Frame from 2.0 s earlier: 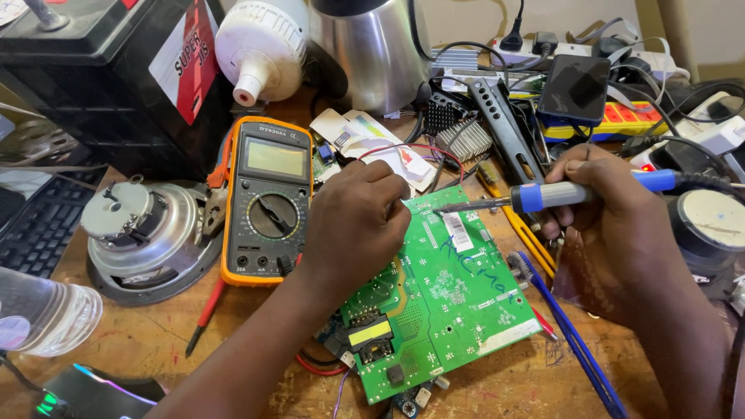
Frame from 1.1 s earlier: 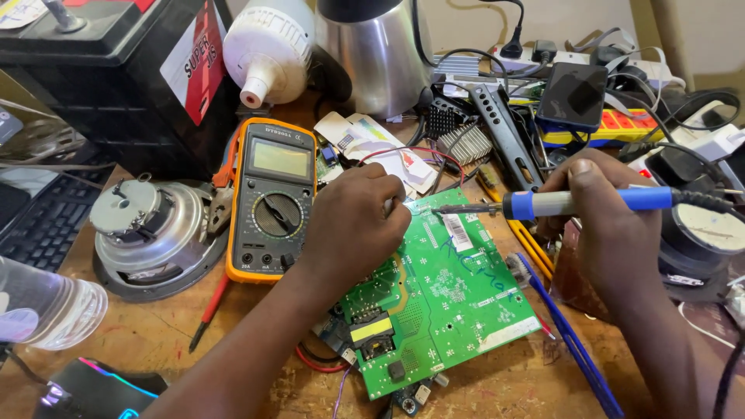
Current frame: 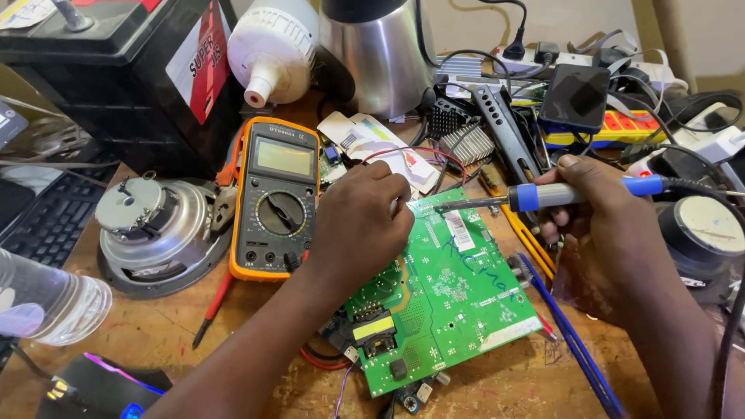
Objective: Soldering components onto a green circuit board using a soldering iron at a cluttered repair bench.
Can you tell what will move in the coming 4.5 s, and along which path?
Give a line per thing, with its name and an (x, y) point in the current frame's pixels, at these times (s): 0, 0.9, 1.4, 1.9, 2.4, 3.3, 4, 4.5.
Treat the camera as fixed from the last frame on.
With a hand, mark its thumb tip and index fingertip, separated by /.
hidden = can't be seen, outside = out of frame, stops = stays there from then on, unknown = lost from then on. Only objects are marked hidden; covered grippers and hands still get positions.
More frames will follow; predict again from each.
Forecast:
blue soldering iron: (568, 193) (564, 194) (558, 204) (560, 211) (561, 203) (564, 195) (566, 194) (569, 182)
right hand: (566, 159)/(549, 180) (568, 156)/(538, 186) (552, 166)/(535, 194) (550, 184)/(540, 201) (558, 174)/(538, 195) (563, 177)/(545, 190) (564, 172)/(544, 193) (580, 150)/(548, 169)

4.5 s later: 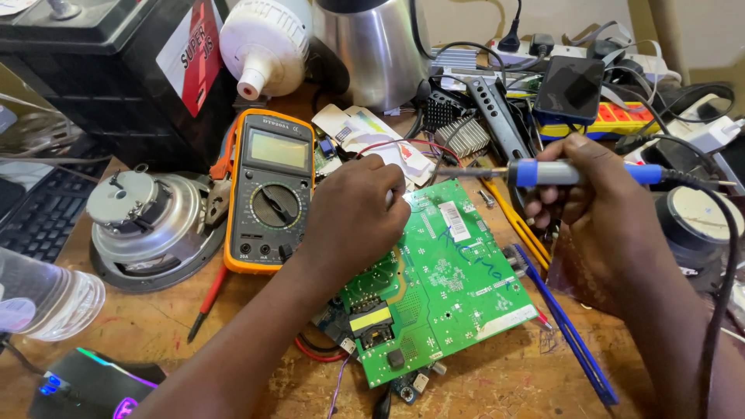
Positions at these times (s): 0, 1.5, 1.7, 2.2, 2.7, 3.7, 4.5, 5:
blue soldering iron: (565, 173) (565, 173) (554, 176) (552, 180) (544, 187) stops
small solder wire spool: (389, 198) (377, 191) (378, 194) (380, 198) (382, 202) (368, 196) (376, 200) (384, 203)
left hand: (395, 201)/(388, 202) (385, 189)/(374, 183) (385, 186)/(377, 184) (389, 190)/(381, 187) (390, 193)/(383, 196) (383, 203)/(370, 198) (384, 205)/(372, 205) (390, 202)/(382, 202)
right hand: (575, 142)/(544, 161) (539, 152)/(538, 169) (534, 154)/(518, 175) (529, 157)/(514, 180) (520, 163)/(511, 185) (516, 168)/(508, 189) (513, 175)/(513, 189) (523, 167)/(516, 189)

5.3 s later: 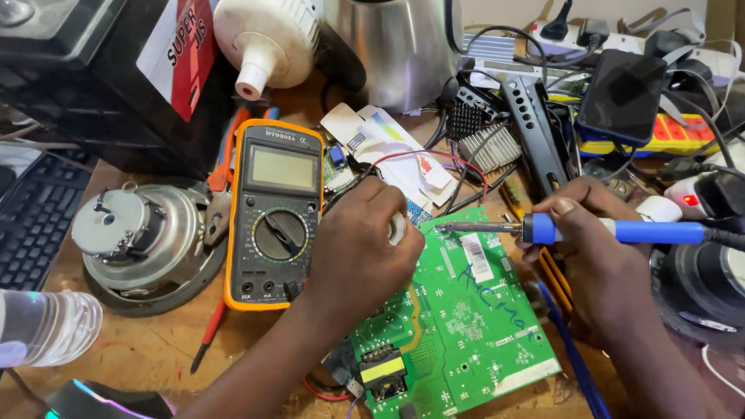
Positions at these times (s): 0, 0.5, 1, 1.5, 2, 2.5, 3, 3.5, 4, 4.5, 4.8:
right hand: (555, 202)/(542, 223) (552, 208)/(542, 233) (546, 207)/(536, 228) (542, 206)/(533, 227) (548, 208)/(537, 228) (548, 208)/(543, 229) (558, 203)/(535, 218) (552, 204)/(541, 222) (549, 202)/(527, 224) stops

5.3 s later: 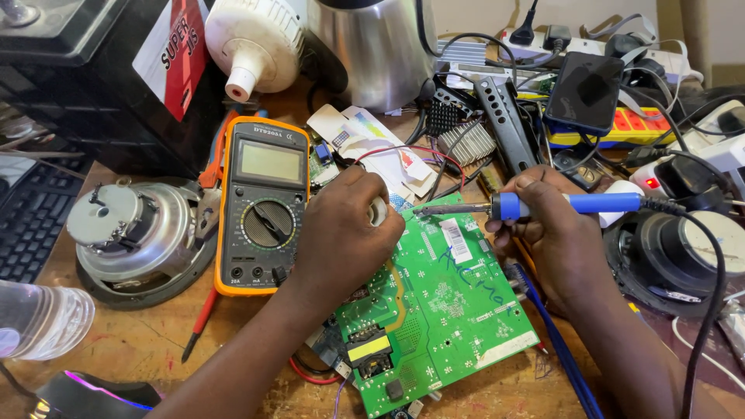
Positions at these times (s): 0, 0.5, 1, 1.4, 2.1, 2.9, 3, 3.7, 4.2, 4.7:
blue soldering iron: (541, 205) (541, 205) (540, 205) (541, 204) (543, 204) (569, 193) (563, 195) (556, 198) stops
small solder wire spool: (376, 211) (375, 211) (375, 211) (374, 212) (373, 212) (372, 209) (371, 206) (393, 219) stops
left hand: (386, 212)/(376, 214) (386, 212)/(376, 213) (385, 213)/(375, 212) (382, 211)/(373, 215) (383, 211)/(375, 213) (384, 208)/(375, 210) (384, 205)/(376, 208) (398, 206)/(389, 215) stops
right hand: (521, 182)/(501, 200) (523, 182)/(502, 198) (521, 182)/(510, 199) (522, 183)/(508, 196) (522, 184)/(514, 197) (549, 174)/(539, 186) (545, 176)/(529, 185) (535, 176)/(528, 191) stops

